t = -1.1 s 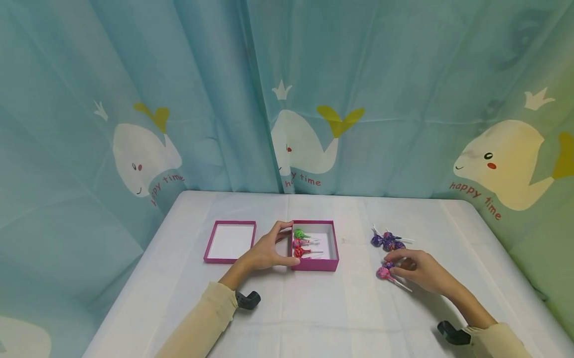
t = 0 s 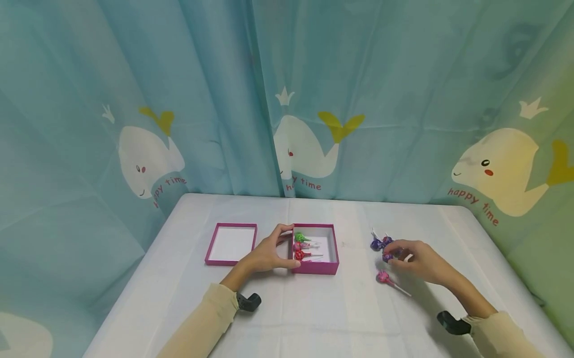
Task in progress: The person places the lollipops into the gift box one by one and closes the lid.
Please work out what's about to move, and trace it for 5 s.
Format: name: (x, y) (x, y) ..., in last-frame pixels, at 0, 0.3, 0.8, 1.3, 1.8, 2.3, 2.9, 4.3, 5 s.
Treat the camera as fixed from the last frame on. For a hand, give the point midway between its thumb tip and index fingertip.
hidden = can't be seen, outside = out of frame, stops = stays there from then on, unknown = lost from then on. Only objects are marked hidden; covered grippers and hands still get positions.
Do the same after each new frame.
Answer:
purple lollipop: (387, 257) (384, 241) (364, 225) (347, 219) (322, 221) (306, 232) (301, 243) (300, 247) (300, 248)
right hand: (387, 259) (382, 244) (363, 227) (346, 221) (322, 224) (305, 234) (300, 242) (300, 248) (319, 230)

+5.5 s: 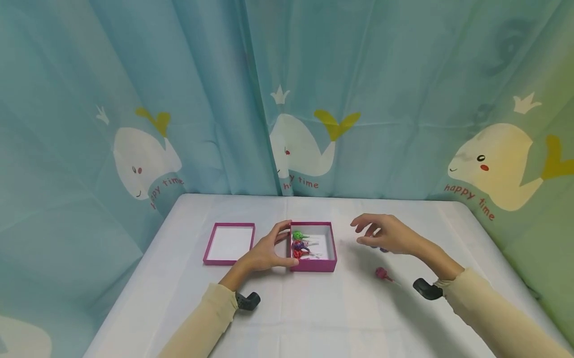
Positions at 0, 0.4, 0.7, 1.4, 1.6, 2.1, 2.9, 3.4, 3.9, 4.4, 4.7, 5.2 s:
pink lollipop: (381, 273) (381, 273) (381, 273) (380, 272) (380, 272) (380, 272) (367, 225) (339, 213) (311, 219) (301, 227) (300, 231) (300, 235)
right hand: (355, 237) (376, 259) (378, 267) (379, 275) (379, 274) (380, 274) (365, 229) (337, 217) (309, 222) (300, 230) (298, 234) (299, 237)

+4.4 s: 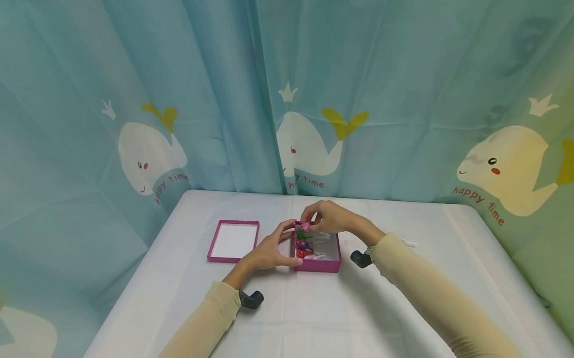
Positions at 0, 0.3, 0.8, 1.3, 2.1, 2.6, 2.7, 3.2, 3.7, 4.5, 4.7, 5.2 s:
pink lollipop: (306, 227) (305, 230) (304, 234) (300, 236) stops
right hand: (304, 230) (303, 234) (303, 237) (299, 237) (301, 237) (308, 231) (311, 229) (340, 220) (372, 229) (391, 237) stops

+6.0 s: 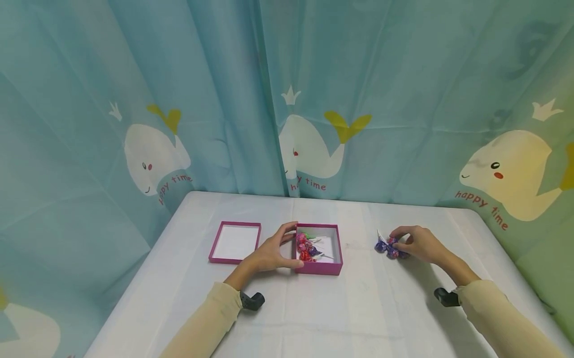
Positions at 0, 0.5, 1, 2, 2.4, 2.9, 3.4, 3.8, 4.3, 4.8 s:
purple and pink lollipop: (392, 241) (392, 230) (382, 219) (329, 215) (312, 232) (306, 245) stops
right hand: (392, 243) (392, 234) (384, 223) (329, 219) (313, 236) (308, 249) (306, 251) (307, 249) (307, 248) (316, 238)

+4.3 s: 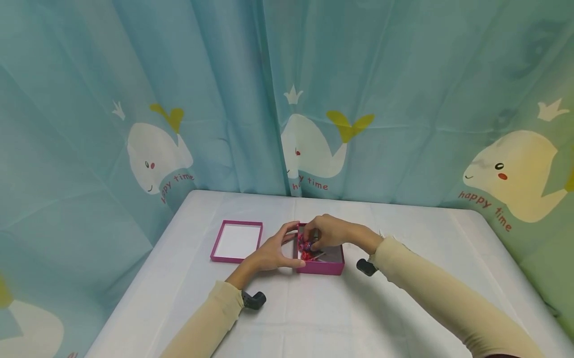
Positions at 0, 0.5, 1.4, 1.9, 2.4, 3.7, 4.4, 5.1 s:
purple lollipop: (405, 254) (405, 254) (405, 254) (405, 254) (406, 254) (411, 236) (373, 223) (330, 237)
right hand: (308, 248) (318, 237) (375, 234) (397, 241) (402, 251) (409, 241) (372, 227) (329, 241)

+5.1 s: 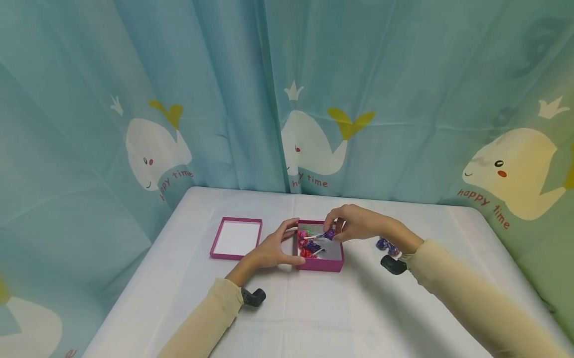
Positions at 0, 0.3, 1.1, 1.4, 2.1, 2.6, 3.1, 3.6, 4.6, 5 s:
purple lollipop: (330, 234) (323, 242) (321, 247) (320, 249) (321, 250) (325, 255) stops
right hand: (329, 238) (323, 245) (323, 251) (323, 253) (322, 253) (322, 247) (327, 236) (359, 228) (390, 245) (392, 250)

